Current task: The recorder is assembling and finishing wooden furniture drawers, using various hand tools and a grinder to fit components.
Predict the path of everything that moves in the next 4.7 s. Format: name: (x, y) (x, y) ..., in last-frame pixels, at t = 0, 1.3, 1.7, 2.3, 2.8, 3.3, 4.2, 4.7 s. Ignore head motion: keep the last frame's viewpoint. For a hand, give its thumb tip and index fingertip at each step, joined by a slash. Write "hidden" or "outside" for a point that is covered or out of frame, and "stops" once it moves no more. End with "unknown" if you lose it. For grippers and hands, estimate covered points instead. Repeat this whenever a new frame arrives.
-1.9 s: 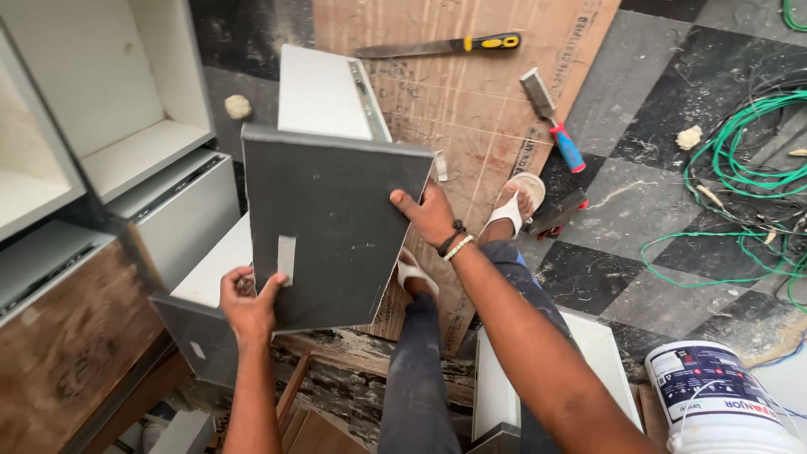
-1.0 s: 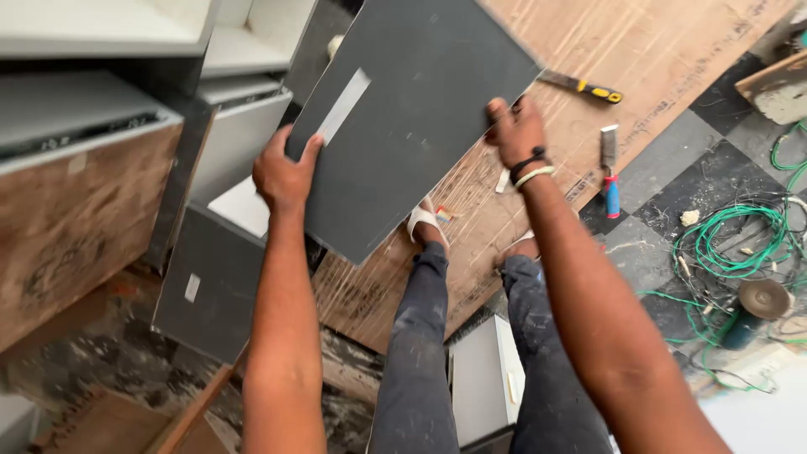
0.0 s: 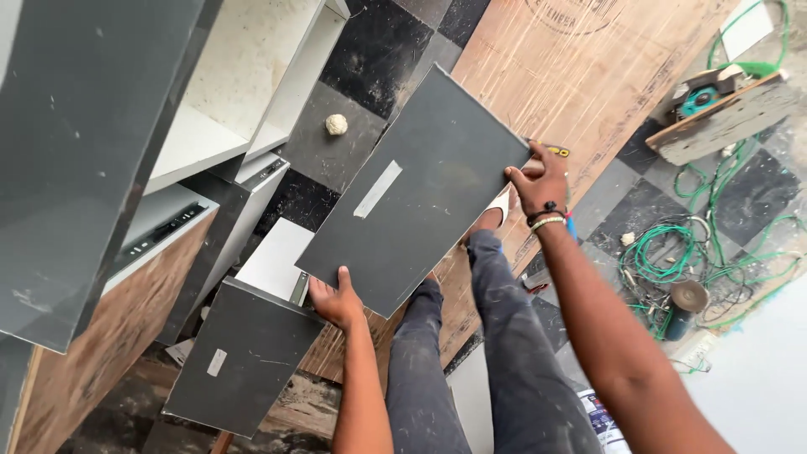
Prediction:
white drawer with wide grey front and tape strip: (414, 192) (396, 196) (408, 199) (453, 204) (587, 315) (680, 436) (625, 441) (619, 451)
left hand: (344, 270)/(313, 270) (370, 286)/(368, 301) (387, 199)/(362, 182) (404, 216)/(383, 211) (550, 342)/(536, 316) (666, 438)/(683, 413) outside outside
right hand: (505, 177)/(532, 150) (472, 139)/(485, 101) (479, 153)/(498, 131) (527, 202)/(543, 191) (600, 390)/(600, 378) outside/(570, 449) (591, 388)/(577, 367) (582, 401)/(563, 381)

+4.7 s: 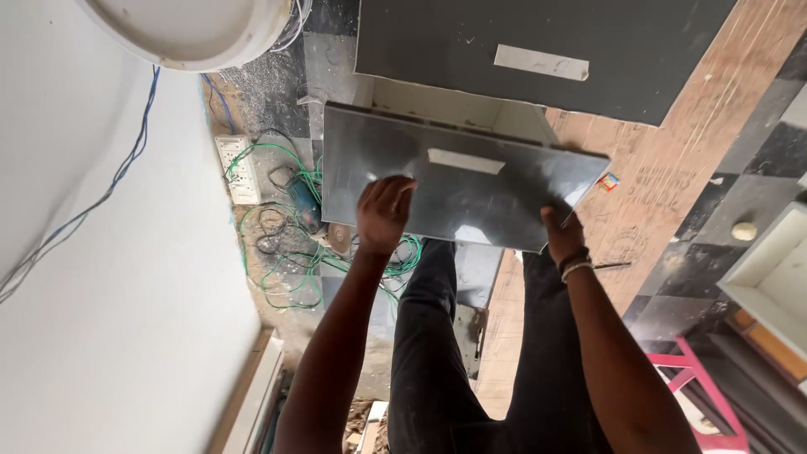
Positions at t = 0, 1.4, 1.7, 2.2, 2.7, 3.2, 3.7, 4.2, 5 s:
white drawer with wide grey front and tape strip: (456, 170) (448, 141) (451, 134) (488, 127) (521, 121) (460, 140) stops
teal angle grinder with sanding disc: (313, 212) (313, 212) (313, 212) (313, 212) (321, 216) (362, 405) outside outside outside
left hand: (410, 185)/(410, 182) (364, 192)/(310, 191) (365, 199)/(309, 197) (356, 262)/(335, 263) (336, 248)/(334, 252) (372, 445)/(369, 432) outside outside outside
right hand: (542, 205)/(555, 198) (557, 179)/(563, 178) (563, 161)/(591, 151) unknown

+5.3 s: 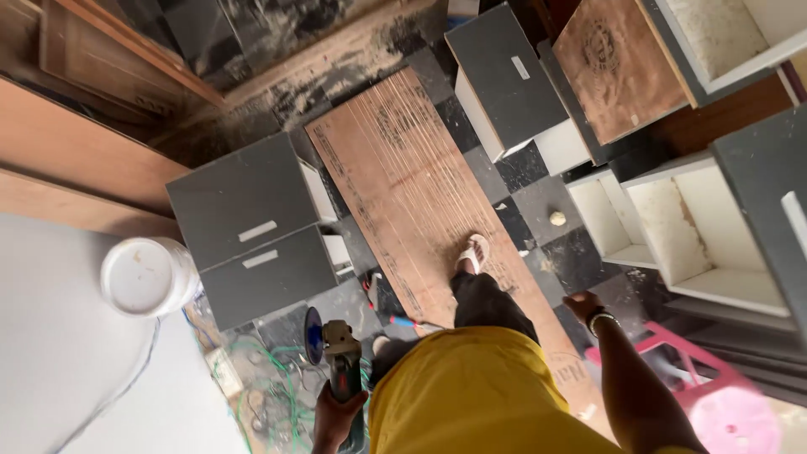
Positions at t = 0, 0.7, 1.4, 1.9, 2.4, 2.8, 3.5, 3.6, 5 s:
teal angle grinder with sanding disc: (340, 366) (343, 239) (253, 192) (252, 191) (263, 199) stops
white drawer with narrow grey front and tape strip: (504, 82) (504, 82) (504, 82) (504, 82) (510, 90) (515, 79) (490, 88) (487, 87) (473, 87)
left hand: (365, 393)/(346, 387) (376, 265)/(348, 268) (280, 201)/(255, 211) (290, 203)/(260, 204) (497, 93)/(476, 91) (499, 73)/(477, 76) (474, 46)/(453, 17) (472, 49)/(452, 22) (458, 56)/(420, 56)
right hand: (559, 295)/(566, 299) (558, 228)/(557, 234) (463, 153)/(462, 150) (500, 140)/(507, 135) (544, 76)/(555, 65) (542, 75)/(556, 64) (516, 79)/(529, 64) (521, 84)/(530, 76) (505, 81)/(509, 84)

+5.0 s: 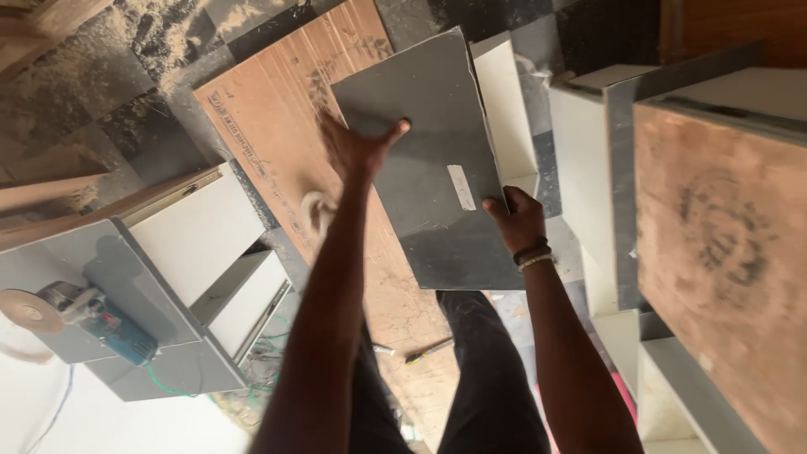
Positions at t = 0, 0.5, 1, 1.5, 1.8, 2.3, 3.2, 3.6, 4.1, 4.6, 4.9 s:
white drawer with narrow grey front and tape strip: (435, 164) (419, 166) (466, 168) (414, 166) (249, 74) (64, 17) outside stops
left hand: (404, 126)/(329, 107) (363, 144)/(340, 161) (367, 156)/(370, 168) (189, 210)/(229, 207) outside/(45, 228) outside outside (339, 332)/(356, 333) (319, 284)/(340, 276) (384, 337)/(405, 306) outside
right hand: (484, 203)/(493, 193) (440, 213)/(461, 203) (442, 188)/(457, 184) (343, 142)/(362, 146) (37, 90)/(99, 87) outside outside outside outside (162, 225)/(181, 219) (229, 449)/(260, 429)

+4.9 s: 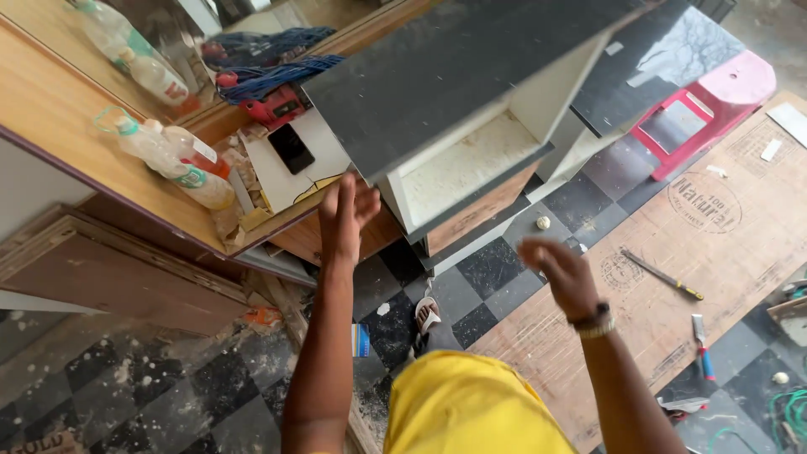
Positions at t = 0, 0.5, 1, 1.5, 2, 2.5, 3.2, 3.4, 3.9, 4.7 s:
white drawer with plain narrow grey front: (467, 101) (473, 90) (451, 120) (473, 135) (525, 161) (542, 309) (634, 254) (592, 226) (570, 155) (560, 158)
left hand: (346, 180)/(364, 179) (368, 223)/(363, 211) (311, 234)/(279, 216) (346, 208)/(341, 178) (370, 193)/(372, 163) (450, 200)/(477, 176) (490, 173)/(485, 180) (464, 182)/(469, 194) (481, 238)/(493, 245) (508, 232)/(485, 236)
right hand: (537, 255)/(526, 243) (545, 165)/(526, 161) (617, 61)/(609, 53) (562, 46)/(579, 60) (662, 90)/(680, 113) (680, 415)/(668, 415) (766, 354)/(764, 346) (739, 287)/(732, 308) (621, 103)/(637, 102) (606, 143)/(617, 139)

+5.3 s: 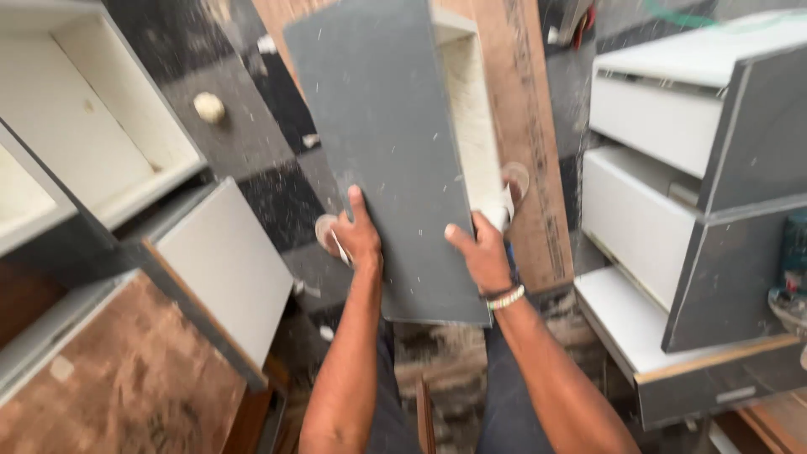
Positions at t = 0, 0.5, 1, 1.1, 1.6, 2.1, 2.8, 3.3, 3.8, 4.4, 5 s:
white drawer with plain narrow grey front: (403, 158) (450, 120) (431, 118) (431, 118) (427, 101) (431, 112) (428, 117) (427, 104) (424, 120) (438, 155) (469, 121)
red and black hand plane: (576, 21) (576, 21) (576, 21) (576, 21) (576, 21) outside (466, 305) (475, 372) (435, 311) (425, 278) (406, 261)
left hand: (358, 192)/(355, 212) (370, 140)/(388, 142) (344, 143)/(357, 138) (355, 135)/(354, 134) (367, 130)/(347, 141) (370, 132)/(358, 133) (361, 122)/(347, 118) (358, 114)/(347, 108) (368, 139)/(355, 124) (365, 181)/(373, 180) (405, 196)/(422, 189)
right hand: (452, 231)/(449, 220) (433, 182)/(441, 170) (377, 189)/(382, 172) (379, 191)/(383, 172) (569, 29)/(594, 14) (580, 22)/(602, 9) (480, 321)/(476, 299) (469, 390)/(492, 344) (450, 323)/(442, 287) (433, 283)/(433, 264) (405, 271)/(407, 259)

